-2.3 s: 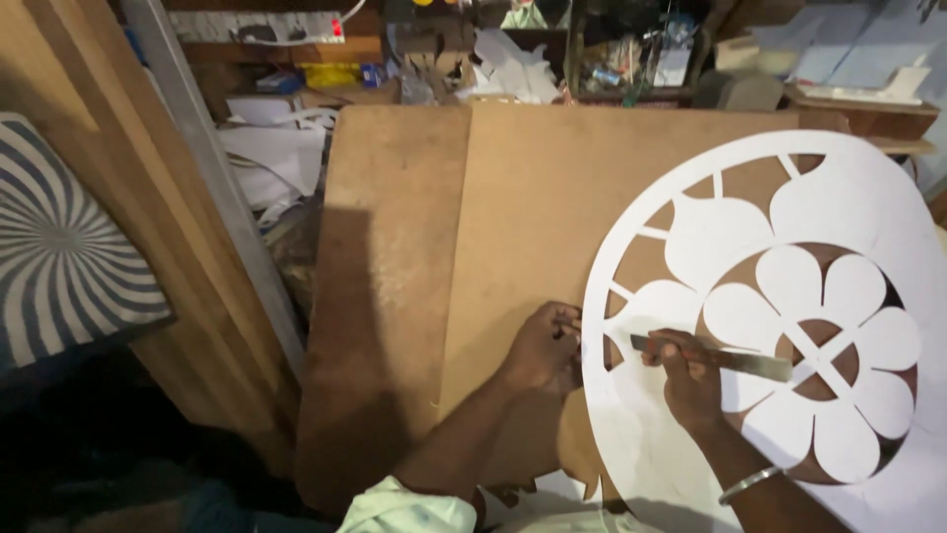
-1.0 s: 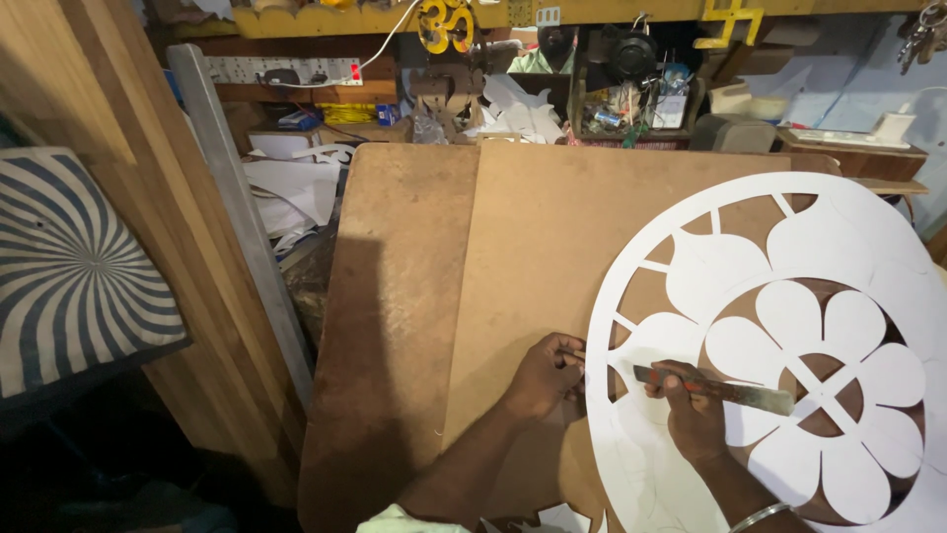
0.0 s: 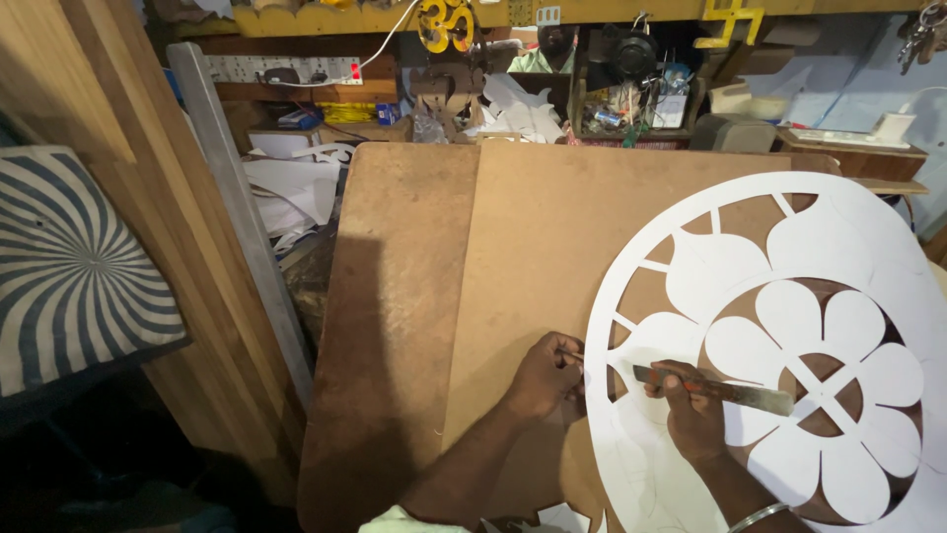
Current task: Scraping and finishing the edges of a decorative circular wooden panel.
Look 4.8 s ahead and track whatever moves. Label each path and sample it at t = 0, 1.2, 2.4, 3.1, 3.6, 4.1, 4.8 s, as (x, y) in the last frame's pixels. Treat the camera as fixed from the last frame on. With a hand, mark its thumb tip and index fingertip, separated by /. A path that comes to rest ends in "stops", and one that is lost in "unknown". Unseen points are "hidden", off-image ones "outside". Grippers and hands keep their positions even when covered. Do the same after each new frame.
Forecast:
white circular floral cutout panel: (820, 394) (818, 392) (816, 393) (816, 391) (815, 392) (799, 386) (731, 359)
flat metal scraper blade: (713, 389) (712, 388) (712, 389) (712, 388) (712, 391) (711, 444) (759, 443)
left hand: (580, 366)/(580, 352) (578, 367)/(579, 355) (574, 369)/(579, 351) (577, 363)/(579, 354) (599, 389)/(598, 389) (585, 376)/(581, 375) (585, 378)/(597, 359)
right hand: (668, 376)/(654, 366) (665, 375)/(652, 365) (664, 376)/(650, 366) (664, 375)/(651, 365) (665, 379)/(652, 368) (662, 433)/(647, 420) (707, 427)/(685, 414)

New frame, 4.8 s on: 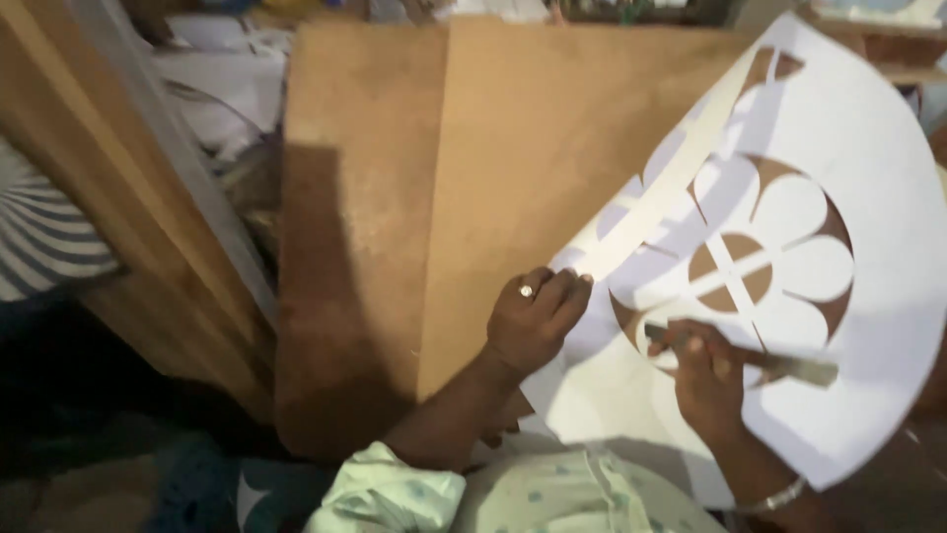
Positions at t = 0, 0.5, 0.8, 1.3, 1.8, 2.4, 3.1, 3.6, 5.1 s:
flat metal scraper blade: (743, 354) (733, 320) (728, 324) (737, 334) (739, 345) (721, 367) (723, 384) (695, 375) (622, 400)
left hand: (570, 297)/(584, 277) (590, 313)/(600, 294) (597, 310)/(609, 293) (607, 315)/(618, 294) (611, 315)/(620, 292) (617, 313)/(620, 290) (599, 318)/(622, 293) (579, 291)/(586, 273) (520, 224)/(520, 221)
right hand: (692, 340)/(670, 328) (682, 310)/(672, 296) (672, 309)/(664, 296) (673, 313)/(672, 299) (671, 315)/(678, 302) (655, 322)/(673, 316) (660, 334)/(686, 326) (640, 340)/(654, 330) (597, 391)/(602, 374)

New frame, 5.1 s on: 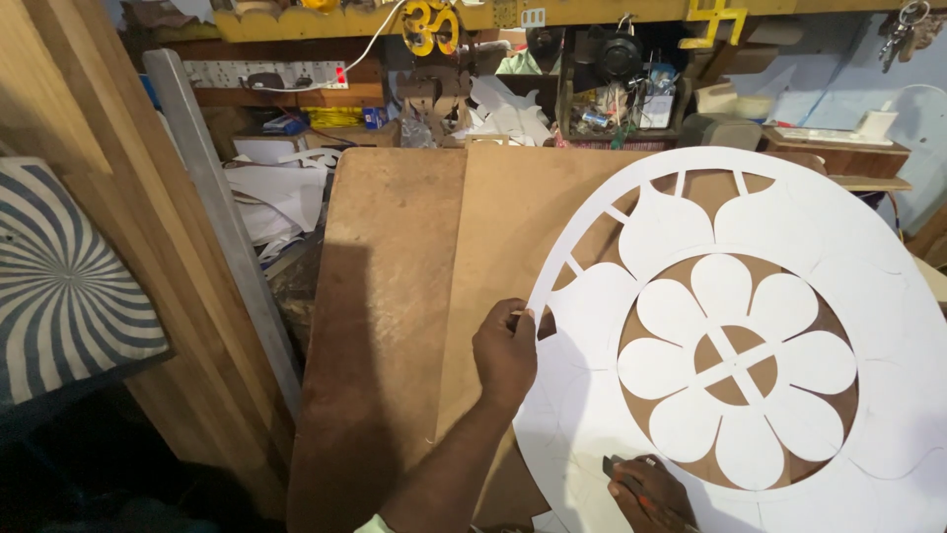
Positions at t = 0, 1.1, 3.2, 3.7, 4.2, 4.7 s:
white circular floral cutout panel: (735, 364) (732, 361) (665, 271) (627, 234) (669, 228) (714, 204)
flat metal scraper blade: (639, 495) (643, 491) hidden (656, 470) (680, 471) (777, 472)
left hand: (528, 313)/(528, 310) (520, 315)/(516, 302) (483, 327)/(477, 309) (517, 370)/(475, 344) (537, 373)/(513, 340) (578, 374)/(591, 355)

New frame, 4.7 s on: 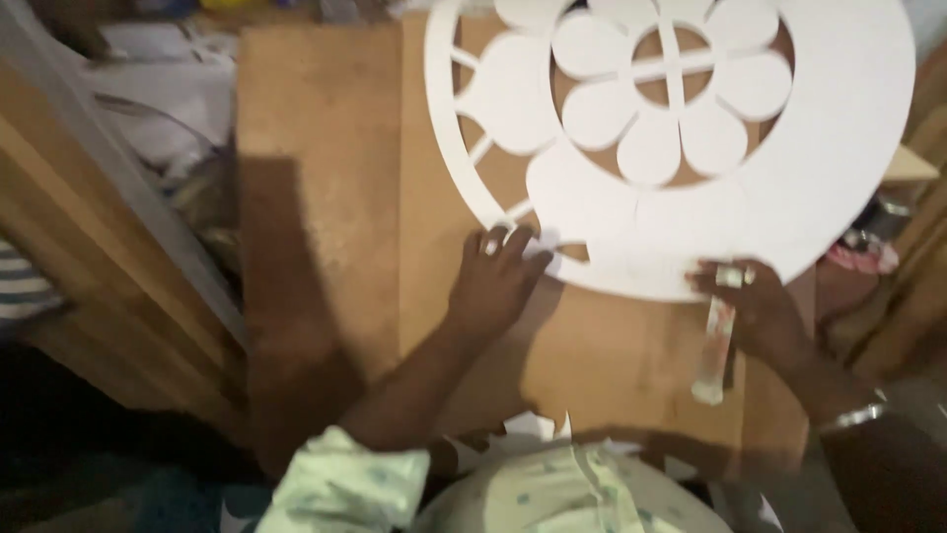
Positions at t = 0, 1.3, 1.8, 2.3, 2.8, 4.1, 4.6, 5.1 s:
white circular floral cutout panel: (672, 65) (671, 165) (674, 43) (665, 48) stops
flat metal scraper blade: (716, 341) (736, 322) (643, 391) (608, 375) (590, 361) (613, 331) stops
left hand: (529, 272)/(542, 251) (564, 275)/(576, 263) (555, 279)/(566, 267) (551, 283)/(562, 268) (550, 281)/(564, 267) (562, 304)/(563, 284) (566, 312)/(559, 281) (566, 318)/(558, 285)
right hand: (718, 318)/(692, 280) (749, 305)/(725, 279) (651, 364)/(639, 331) (601, 362)/(589, 331) (602, 335)/(595, 304) (616, 299)/(618, 277) stops

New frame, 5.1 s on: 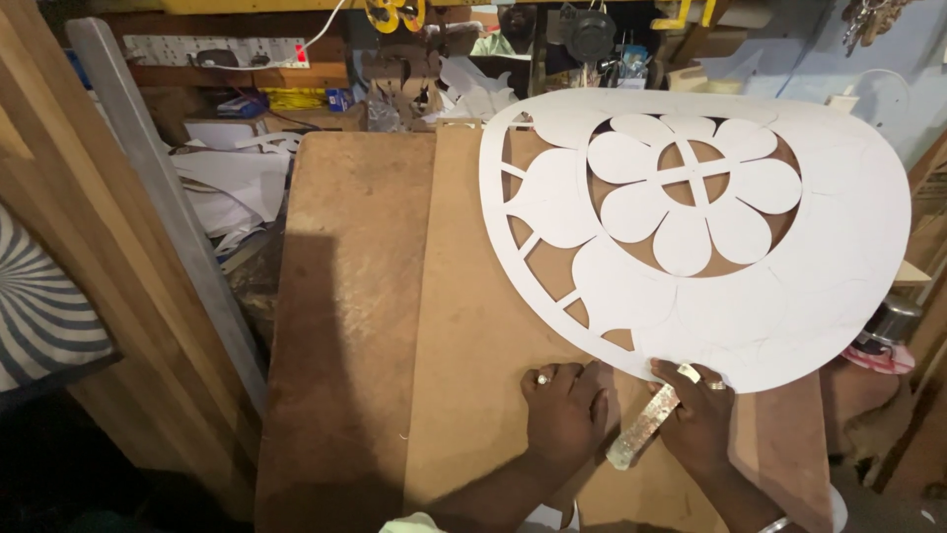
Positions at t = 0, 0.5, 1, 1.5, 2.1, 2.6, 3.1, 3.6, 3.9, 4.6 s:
white circular floral cutout panel: (694, 172) (705, 188) (707, 212) (708, 216) (709, 219) (707, 226) (699, 236) (687, 257) (689, 259) (683, 175)
flat metal scraper blade: (648, 419) (660, 423) (657, 423) (657, 426) (657, 424) (656, 423) (656, 428) (684, 459) (703, 429) (701, 402)
left hand: (603, 398)/(596, 364) (607, 384)/(606, 364) (611, 374)/(608, 363) (609, 375)/(604, 368) (603, 378)/(601, 377) (581, 362)/(589, 349) (577, 360)/(583, 355) (585, 364)/(583, 356) (586, 363)/(585, 355) (593, 373)/(586, 362)
right hand: (651, 387)/(654, 365) (663, 391)/(665, 372) (659, 390)/(660, 374) (658, 392)/(659, 376) (660, 392)/(661, 377) (655, 394)/(659, 373) (656, 398)/(657, 379) (641, 407)/(641, 360) (633, 393)/(624, 371) (630, 384)/(636, 377)

